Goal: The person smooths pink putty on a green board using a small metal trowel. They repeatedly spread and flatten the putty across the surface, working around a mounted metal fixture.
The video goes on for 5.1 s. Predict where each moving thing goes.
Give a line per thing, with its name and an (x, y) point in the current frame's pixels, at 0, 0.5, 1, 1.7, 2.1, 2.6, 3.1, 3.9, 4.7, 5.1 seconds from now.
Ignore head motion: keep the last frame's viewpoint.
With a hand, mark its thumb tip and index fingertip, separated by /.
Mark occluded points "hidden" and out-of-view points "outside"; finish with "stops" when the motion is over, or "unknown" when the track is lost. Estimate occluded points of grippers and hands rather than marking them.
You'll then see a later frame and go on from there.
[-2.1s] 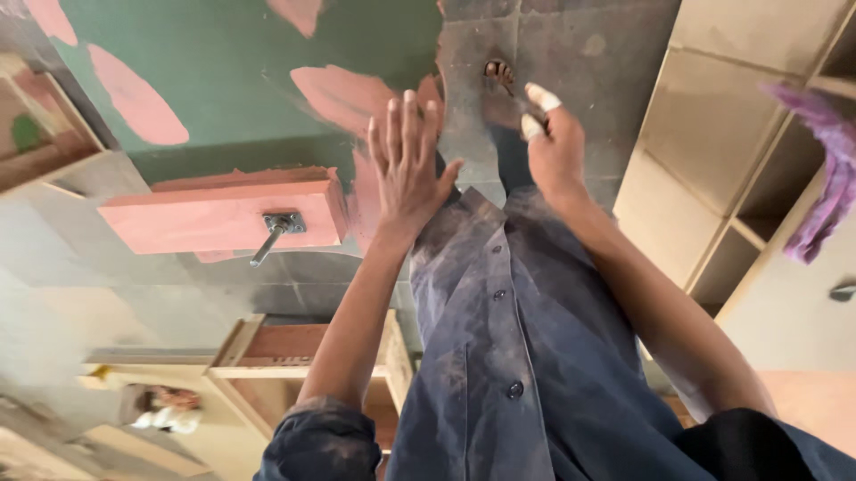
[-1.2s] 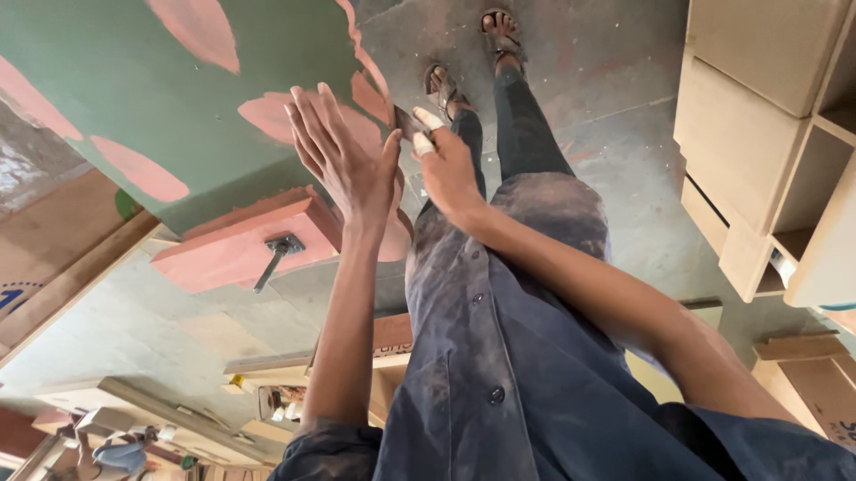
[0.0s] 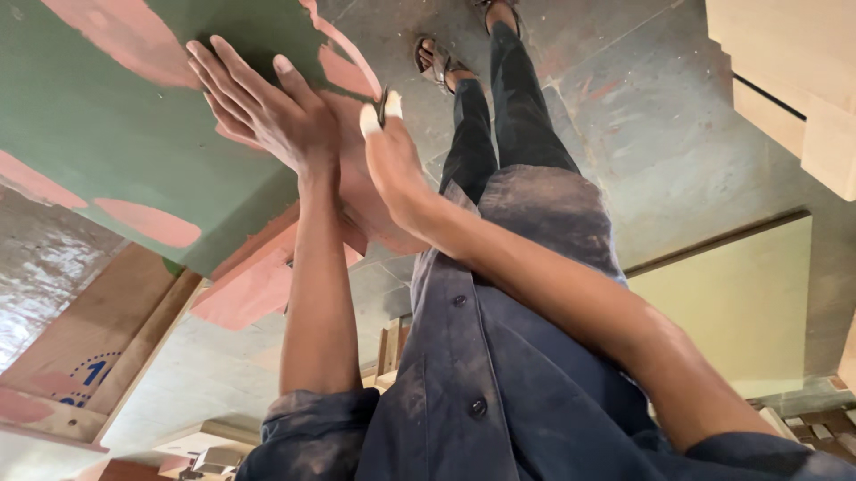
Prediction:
small flat metal trowel blade: (383, 107) (385, 103) (431, 159) (398, 138) (400, 89) (366, 46) (380, 41) (386, 22) (390, 8) (386, 9)
left hand: (273, 58)/(211, 39) (281, 54)/(217, 37) (279, 56)/(217, 36) (288, 57)/(224, 39) (294, 56)/(233, 40) (293, 54)/(232, 39) (298, 55)/(238, 37) (305, 48)/(251, 32) stops
right hand: (369, 116)/(385, 102) (371, 104)/(384, 102) (451, 160)/(441, 133) (387, 148)/(394, 120) (385, 80)/(403, 51) (378, 81)/(371, 65) (373, 50)/(376, 30) (403, 26)/(375, 10) (404, 23)/(383, 2) (410, 33)/(387, 14)

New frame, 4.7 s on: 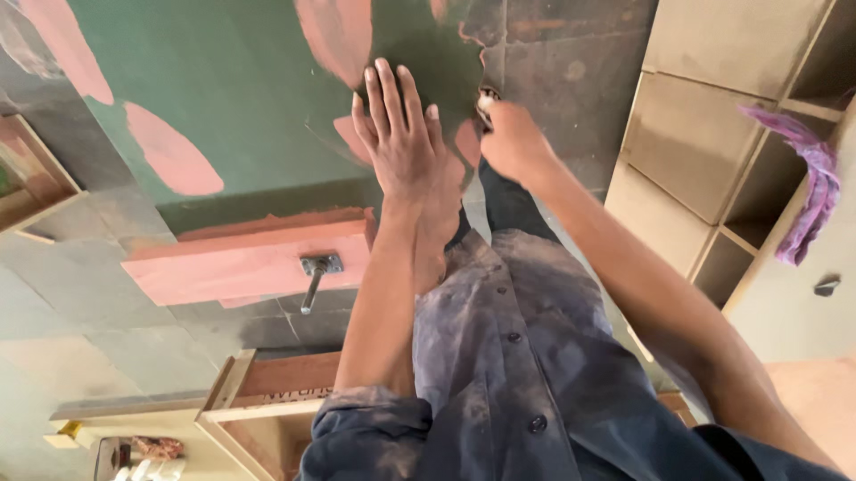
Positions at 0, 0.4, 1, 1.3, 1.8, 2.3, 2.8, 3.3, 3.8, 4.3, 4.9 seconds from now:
small flat metal trowel blade: (484, 112) (480, 110) (486, 107) (497, 96) (507, 100) (497, 95) (503, 96) (506, 97) (501, 94) (510, 84) (514, 67)
right hand: (492, 128)/(478, 104) (490, 136)/(475, 113) (488, 98)/(474, 94) (510, 78)/(508, 72) (516, 81)/(503, 69) (508, 77)/(493, 73) (497, 118)/(489, 97) (513, 102)/(497, 85) (510, 110)/(495, 93) (516, 74)/(503, 76) (540, 46)/(509, 48)

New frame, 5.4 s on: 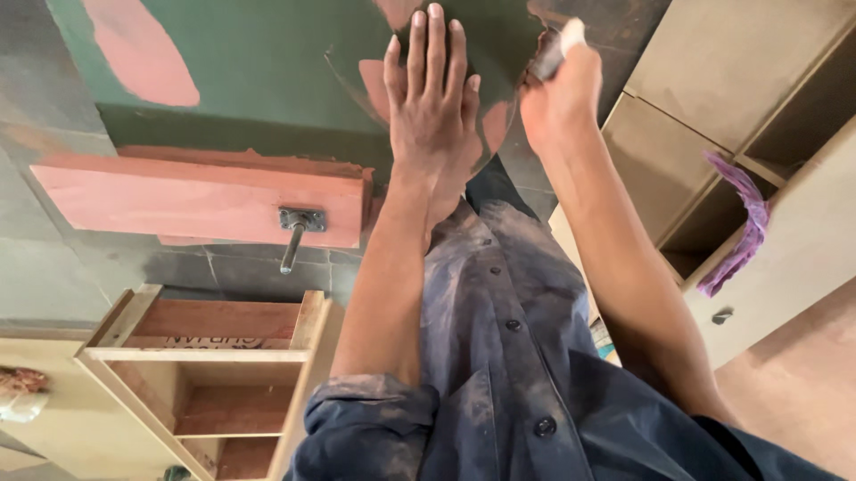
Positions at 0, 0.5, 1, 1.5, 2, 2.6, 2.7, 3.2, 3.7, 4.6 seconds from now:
small flat metal trowel blade: (546, 57) (547, 65) (539, 67) (544, 51) (547, 51) (554, 34) (550, 34) (539, 10) (537, 24) (532, 13)
left hand: (470, 76)/(452, 22) (471, 73)/(451, 22) (471, 75)/(452, 25) (472, 77)/(451, 27) (472, 77)/(453, 25) (473, 77)/(453, 24) (471, 78)/(451, 25) (465, 72)/(444, 23) (503, 38)/(462, 9) (502, 36)/(461, 5)
right hand: (580, 21)/(545, 17) (566, 27)/(537, 24) (552, 46)/(536, 36) (546, 81)/(524, 66) (559, 44)/(543, 32) (579, 14)/(574, 18) (570, 18)/(566, 20) outside (531, 11)/(506, 19) (539, 27)/(514, 3)

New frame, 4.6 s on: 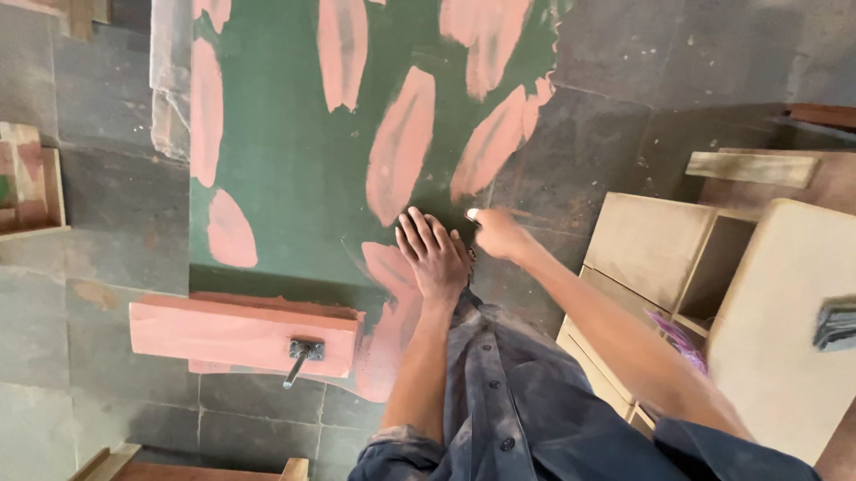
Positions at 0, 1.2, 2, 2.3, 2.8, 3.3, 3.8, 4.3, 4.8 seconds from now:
small flat metal trowel blade: (475, 218) (477, 222) (476, 216) (477, 218) (493, 210) (492, 198) (533, 220) (513, 214) (465, 194)
left hand: (453, 231)/(426, 214) (455, 232)/(429, 216) (455, 232)/(428, 216) (455, 232)/(429, 216) (455, 231)/(429, 214) (457, 230)/(430, 213) (457, 230)/(431, 213) (483, 232)/(499, 215) (465, 186)/(468, 175)
right hand: (479, 226)/(463, 212) (486, 230)/(466, 213) (482, 220)/(474, 217) (490, 222)/(478, 219) (493, 220)/(489, 219) (481, 195)/(478, 197) (553, 222)/(539, 210) (533, 196)/(509, 179) (495, 146)/(473, 124)

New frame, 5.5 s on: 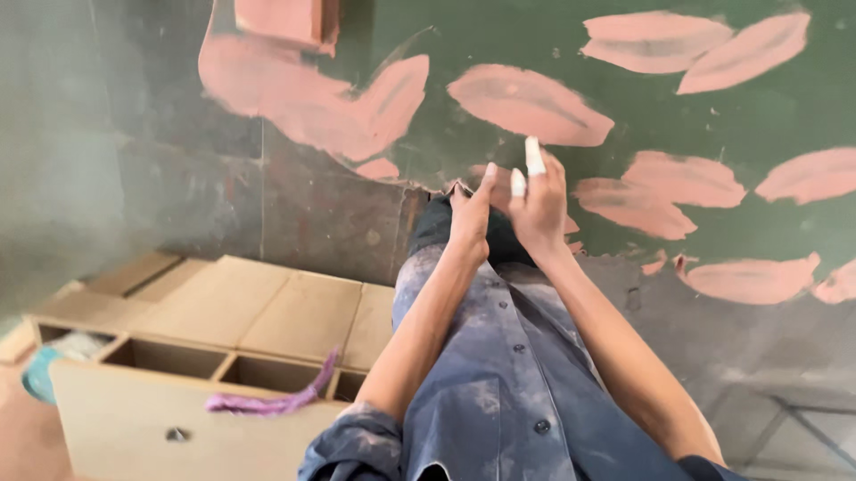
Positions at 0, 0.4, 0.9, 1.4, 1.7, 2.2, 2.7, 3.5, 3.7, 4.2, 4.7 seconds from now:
small flat metal trowel blade: (461, 191) (461, 183) (476, 182) (471, 182) (470, 204) (473, 211) (461, 174) (458, 173) (465, 168) (480, 163) (483, 187)
left hand: (493, 166)/(473, 166) (481, 155)/(466, 159) (485, 163)/(471, 162) (482, 172)/(472, 169) (468, 223)/(470, 207) (466, 223)/(470, 199) (468, 150)/(458, 145) (482, 128)/(484, 123) (491, 125)/(475, 132) (501, 137)/(480, 145) (473, 201)/(479, 176)
right hand: (515, 174)/(529, 142) (479, 170)/(486, 127) (492, 162)/(499, 124) (493, 162)/(503, 121) (512, 156)/(505, 119) (506, 142)/(499, 106) (493, 138)/(489, 101) (480, 149)/(492, 103) (477, 158)/(493, 109) (486, 163)/(496, 115) (502, 152)/(500, 115)

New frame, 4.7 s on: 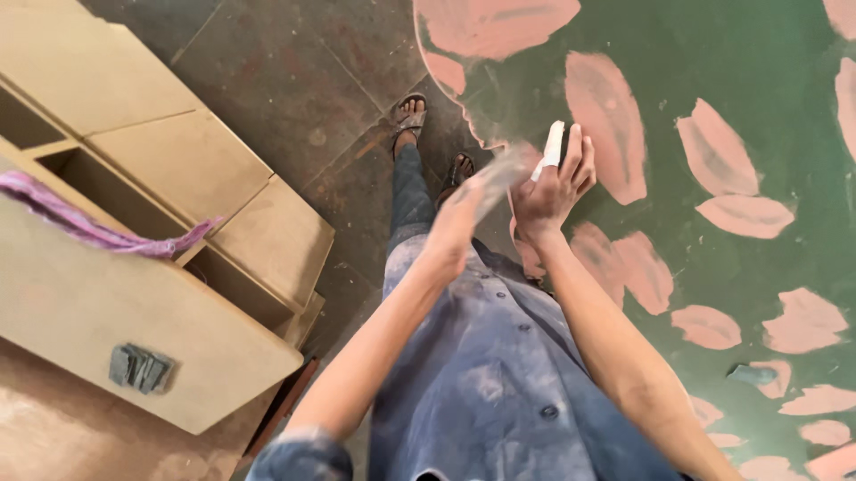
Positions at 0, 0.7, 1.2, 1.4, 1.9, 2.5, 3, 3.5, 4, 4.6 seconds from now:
small flat metal trowel blade: (500, 174) (484, 160) (461, 193) (467, 170) (465, 153) (449, 153) (449, 150) (457, 160) (453, 156) (445, 158)
left hand: (486, 179)/(501, 161) (462, 155)/(488, 143) (451, 198)/(474, 179) (459, 158)/(470, 145) (474, 167)/(481, 152) (450, 167)/(450, 152) (454, 167)/(453, 153) (475, 179)/(481, 153) (474, 162)/(484, 148) (435, 139)/(422, 127)
right hand: (536, 157)/(563, 124) (532, 155)/(556, 121) (530, 158)/(552, 122) (532, 160)/(553, 122) (527, 163)/(550, 125) (525, 168)/(546, 133) stops

